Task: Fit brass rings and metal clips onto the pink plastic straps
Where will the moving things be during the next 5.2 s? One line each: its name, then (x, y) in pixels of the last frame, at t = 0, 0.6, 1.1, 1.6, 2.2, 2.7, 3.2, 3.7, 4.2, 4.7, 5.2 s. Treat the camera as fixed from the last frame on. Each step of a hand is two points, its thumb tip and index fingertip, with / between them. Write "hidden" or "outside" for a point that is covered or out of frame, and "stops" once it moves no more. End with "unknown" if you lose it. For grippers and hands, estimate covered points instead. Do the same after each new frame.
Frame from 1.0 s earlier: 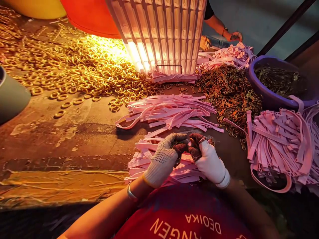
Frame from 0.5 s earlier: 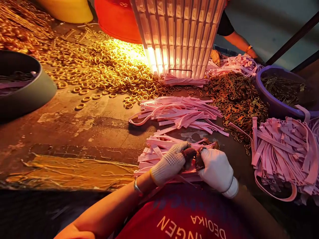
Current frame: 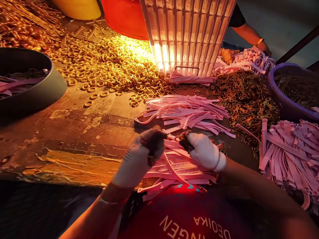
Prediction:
pink plastic strap: (172, 169) (168, 164) (184, 179) (191, 182) (190, 178) (196, 155) hidden hidden hidden hidden hidden
handful of brass rings: hidden hidden hidden hidden hidden (183, 152) (188, 153) (193, 153) hidden hidden hidden
metal clip: (181, 138) (174, 135) (192, 148) (198, 150) (200, 157) (211, 168) (211, 168) hidden hidden hidden hidden
metal clip: hidden hidden hidden hidden hidden hidden (232, 124) (208, 145) (207, 149) (205, 148) (204, 146)
left hand: (164, 136)/(164, 138) (155, 137)/(157, 134) (181, 145)/(181, 150) (198, 158)/(196, 162) (194, 163)/(201, 160) (186, 138)/(190, 143) (201, 143)/(203, 139) (197, 150)/(203, 143) (197, 146)/(199, 144) (201, 147)/(198, 152) (199, 143)/(198, 143)
right hand: (183, 144)/(181, 143) (173, 141)/(174, 142) (198, 155)/(193, 154) (207, 155)/(204, 158) (204, 159)/(202, 162) (239, 126)/(237, 126) (232, 122)/(230, 120) (198, 153)/(200, 142) (205, 153)/(208, 145) (203, 158)/(201, 141) (204, 154)/(200, 142)

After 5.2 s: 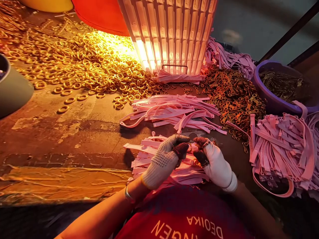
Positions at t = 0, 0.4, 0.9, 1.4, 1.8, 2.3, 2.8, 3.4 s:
pink plastic strap: hidden hidden (162, 168) (159, 164) (154, 179) (164, 164) (177, 172) (178, 173)
handful of brass rings: hidden hidden (152, 146) (143, 149) hidden hidden hidden hidden
metal clip: (195, 146) (192, 149) (176, 124) (178, 116) (182, 124) (187, 134) (192, 144) (195, 140)
left hand: (190, 144)/(189, 143) (189, 149)/(188, 150) (163, 127)/(162, 134) (157, 129)/(157, 133) (171, 133)/(172, 136) (180, 133)/(169, 145) (194, 142)/(184, 152) (196, 141)/(188, 149)
right hand: (195, 154)/(191, 142) (194, 157)/(187, 151) (178, 129)/(177, 128) (177, 120)/(175, 120) (171, 166)/(166, 163) (187, 152)/(183, 149) (196, 149)/(194, 152) (199, 146)/(196, 147)

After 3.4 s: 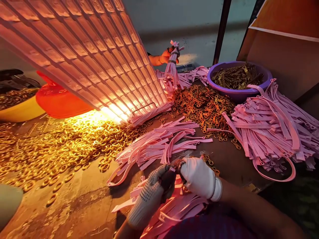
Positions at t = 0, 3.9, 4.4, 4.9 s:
pink plastic strap: (167, 214) (147, 164) (144, 163) (144, 163)
metal clip: (178, 166) (189, 170) stops
left hand: (174, 170)/(171, 181) (160, 177)/(162, 179) (196, 167)/(196, 162) (169, 165)/(174, 167)
right hand: (185, 170)/(182, 173) (193, 126)/(193, 126) (189, 116)/(188, 115) (181, 115)/(182, 114)

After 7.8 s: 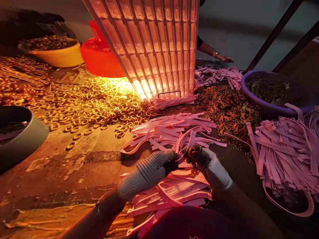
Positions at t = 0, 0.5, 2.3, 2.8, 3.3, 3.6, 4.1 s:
metal clip: (193, 163) hidden (201, 166) (205, 162) hidden hidden hidden
metal clip: hidden hidden hidden hidden hidden (201, 159) (201, 172)
left hand: (178, 162)/(180, 163) (181, 151)/(183, 157) (195, 177)/(201, 180) (173, 162)/(176, 167) (185, 162)/(189, 159) (191, 164)/(190, 172) (195, 174)/(192, 182)
right hand: (194, 154)/(188, 156) (184, 175)/(175, 169) (207, 178)/(206, 176) (225, 139)/(222, 138) (221, 132)/(216, 127) (199, 166)/(196, 157) (202, 184)/(192, 172)

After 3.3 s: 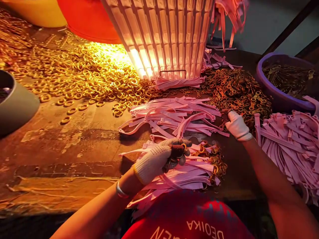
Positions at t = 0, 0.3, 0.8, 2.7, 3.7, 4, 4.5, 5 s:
pink plastic strap: hidden hidden hidden (166, 166) (186, 183) (185, 186) (190, 181) (193, 179)
metal clip: hidden (204, 146) (203, 159) hidden (190, 155) (193, 158) (195, 155) (196, 150)
left hand: (187, 148)/(190, 146) (194, 151)/(191, 158) (197, 161)/(192, 168) (155, 126)/(160, 122) (185, 155)/(176, 164) (188, 159)/(179, 168) (192, 157)/(191, 162) (193, 153)/(186, 162)
right hand: (225, 121)/(221, 116) (201, 153)/(198, 144) (202, 170)/(194, 159) (188, 178)/(183, 183) (196, 162)/(193, 164) (197, 160)/(194, 162) (198, 166)/(195, 164) (202, 160)/(196, 157)

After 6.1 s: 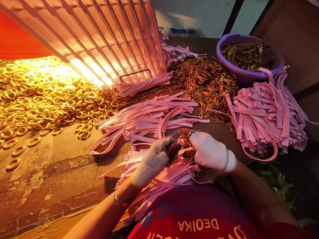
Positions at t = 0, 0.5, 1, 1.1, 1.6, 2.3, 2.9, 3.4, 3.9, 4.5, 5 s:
pink plastic strap: (185, 168) (178, 176) (171, 150) (171, 150) hidden hidden hidden hidden hidden hidden hidden
pink plastic strap: hidden hidden hidden hidden hidden hidden hidden hidden hidden (152, 100) (158, 180)
handful of brass rings: hidden hidden (142, 158) (154, 156) (160, 155) hidden hidden hidden hidden hidden hidden
metal clip: hidden hidden hidden (201, 111) (197, 113) (180, 147) (179, 150) (188, 138) (189, 140) (193, 141) hidden
left hand: (182, 143)/(178, 153) (177, 157)/(180, 161) (154, 138)/(161, 146) (157, 136)/(166, 143) (169, 140)/(170, 139) (177, 155)/(178, 141) (172, 144)/(175, 146) (169, 98)/(173, 98) (149, 107)/(152, 105) (143, 99)/(147, 98) (176, 136)/(175, 137)
right hand: (189, 147)/(182, 138) (193, 155)/(192, 153) (207, 122)/(203, 121) (206, 115)/(201, 114) (197, 117)/(191, 114) (180, 157)/(170, 144) (179, 157)/(180, 157) (189, 139)/(186, 140) (191, 143)/(186, 140) (199, 146)/(190, 140) unknown

